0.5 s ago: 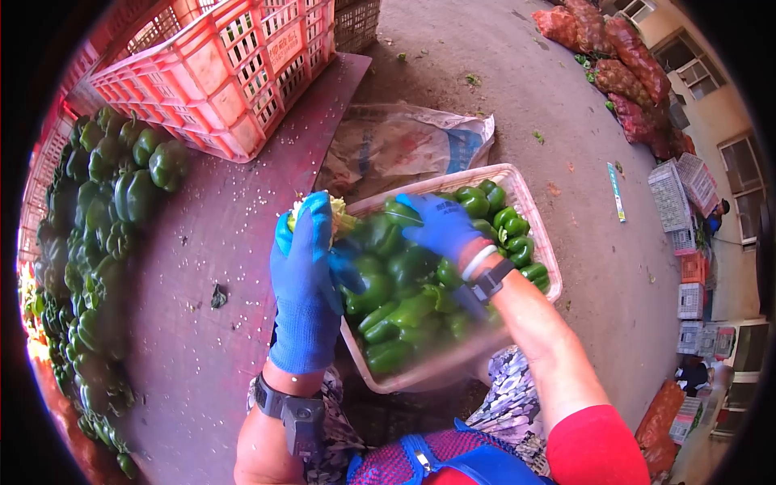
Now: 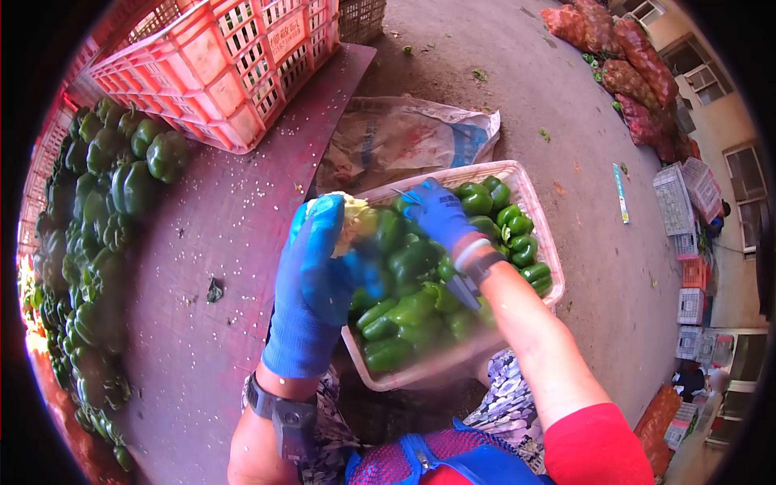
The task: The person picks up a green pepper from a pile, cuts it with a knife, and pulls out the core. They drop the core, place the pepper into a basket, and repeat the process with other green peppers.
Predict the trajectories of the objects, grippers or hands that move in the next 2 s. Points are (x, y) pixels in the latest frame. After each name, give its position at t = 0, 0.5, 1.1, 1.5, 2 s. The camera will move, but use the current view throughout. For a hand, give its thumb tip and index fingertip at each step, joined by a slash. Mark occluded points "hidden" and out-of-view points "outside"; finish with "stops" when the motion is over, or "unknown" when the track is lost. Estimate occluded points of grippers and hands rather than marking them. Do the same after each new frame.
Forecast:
pale pepper core with green bits: (349, 219) (426, 262) (452, 250) (445, 255) (458, 259)
small curved knife: (406, 196) (459, 195) (503, 222) (488, 237) (520, 244)
green bell pepper: (404, 209) (421, 211) stops
left hand: (318, 204)/(356, 203) (440, 287)/(424, 249) (448, 256)/(453, 247) (449, 275)/(446, 246) (454, 283)/(457, 237)
right hand: (407, 211)/(409, 198) (436, 226)/(427, 196) (483, 246)/(471, 211) (479, 252)/(460, 225) (502, 251)/(488, 237)

